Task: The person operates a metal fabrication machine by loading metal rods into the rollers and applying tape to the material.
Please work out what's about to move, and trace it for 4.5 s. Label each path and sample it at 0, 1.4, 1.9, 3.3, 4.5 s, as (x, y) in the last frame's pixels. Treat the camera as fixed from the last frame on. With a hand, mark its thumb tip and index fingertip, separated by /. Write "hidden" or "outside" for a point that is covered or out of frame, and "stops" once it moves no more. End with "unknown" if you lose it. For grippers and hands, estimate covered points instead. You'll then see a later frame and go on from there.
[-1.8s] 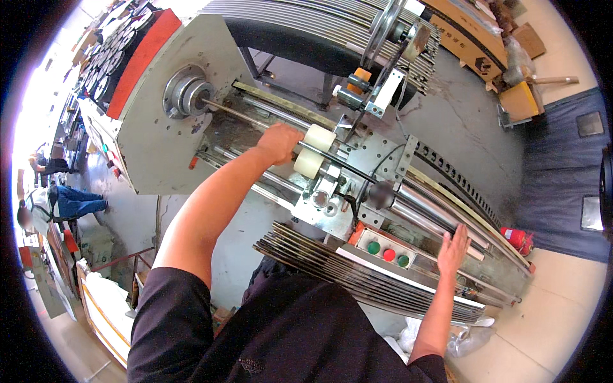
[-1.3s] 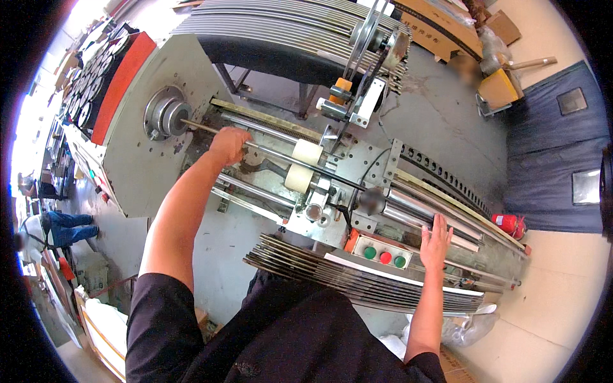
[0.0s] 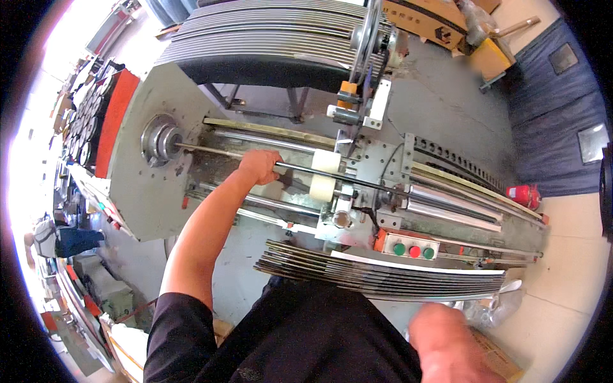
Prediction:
left hand: (273, 177)/(275, 162) (280, 180)/(280, 161) (294, 191)/(301, 164) (308, 182)/(306, 164) (305, 188)/(308, 158)
right hand: outside (340, 193)/(362, 177) (341, 194)/(360, 177) (336, 195)/(355, 173) unknown

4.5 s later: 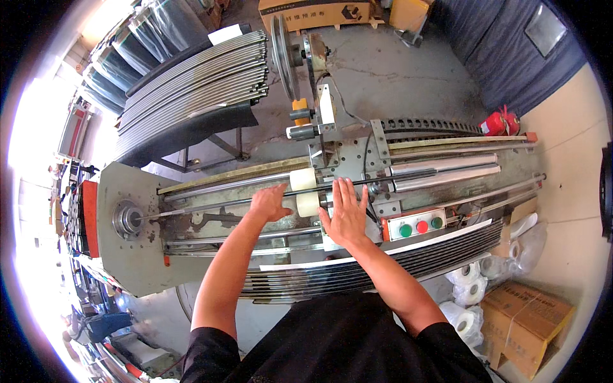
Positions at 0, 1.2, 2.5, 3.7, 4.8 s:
long dark metal rod: (295, 192) (284, 194) (261, 197) (236, 200) (236, 200)
left hand: (290, 214)/(284, 186) (261, 210)/(251, 204) (243, 211)/(240, 199) (215, 213)/(211, 202) (268, 205)/(263, 189)

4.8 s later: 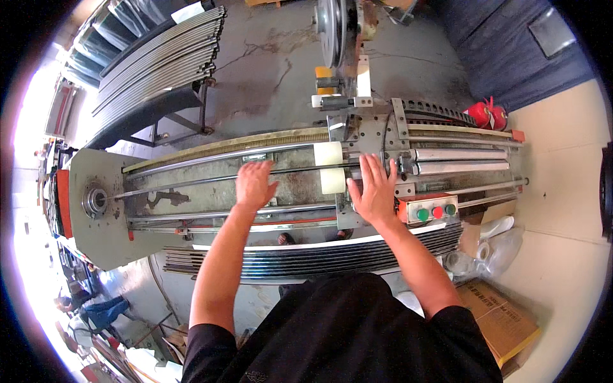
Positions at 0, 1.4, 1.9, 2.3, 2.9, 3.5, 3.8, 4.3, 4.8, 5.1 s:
small strip of white tape: hidden hidden hidden hidden hidden (382, 208) (355, 193) (335, 173) stops
left hand: (274, 183)/(269, 164) (324, 183)/(320, 167) (325, 181)/(321, 164) (324, 179)/(320, 161) (322, 177)/(317, 152) (330, 164)/(318, 141) (332, 164)/(323, 151) (335, 167)/(333, 163) (333, 167)/(332, 172) (332, 166)/(327, 166)
right hand: (351, 175)/(364, 152) (341, 125)/(341, 131) (348, 173)/(341, 177) (351, 221)/(347, 228) (378, 207)/(370, 195) (380, 217)/(386, 208) (355, 202)/(364, 193) (333, 177)/(341, 175) (351, 169)/(350, 164) (354, 159)/(346, 166)

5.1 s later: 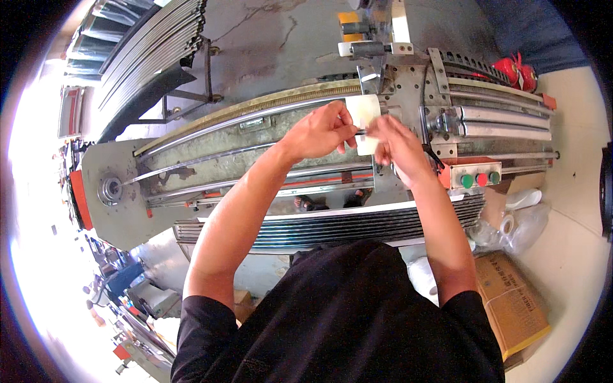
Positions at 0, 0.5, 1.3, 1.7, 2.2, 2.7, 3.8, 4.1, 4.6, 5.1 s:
long dark metal rod: (233, 152) (233, 151) (234, 152) (240, 147) (238, 150) (230, 156) (260, 219) hidden hidden hidden
left hand: (354, 128)/(348, 128) (356, 129)/(343, 124) (362, 128)/(360, 126) (356, 127)/(351, 129) (355, 133)/(348, 129) (360, 143)/(355, 137) (263, 213)/(273, 212) (308, 230)/(313, 232) (311, 226)/(315, 235) (303, 235)/(306, 244)
right hand: (382, 118)/(372, 127) (384, 113)/(374, 124) (363, 143)/(358, 147) (331, 291)/(325, 289) (403, 172)/(408, 162) (340, 206)/(336, 188) (490, 186)/(483, 180) (482, 204)/(477, 202) (463, 201)/(460, 210) (403, 216)/(403, 221)

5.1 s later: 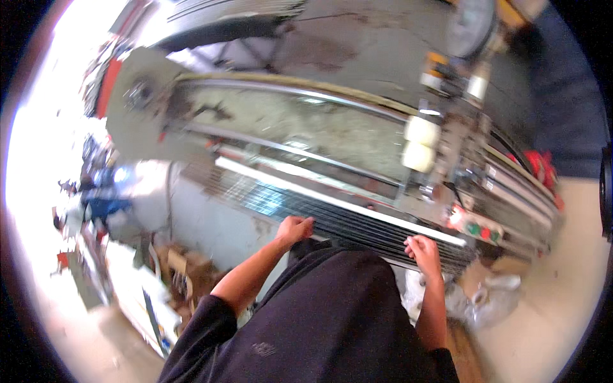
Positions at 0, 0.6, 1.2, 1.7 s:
bundle of dark metal rods: (330, 218) (279, 197) (256, 195) (260, 191)
left hand: (311, 219)/(308, 230) (221, 204)/(222, 209) (190, 173)/(200, 171) (191, 165)/(189, 164)
right hand: (410, 238)/(407, 244) (344, 222)/(345, 222) (221, 199)/(228, 193) (196, 179)/(198, 168)

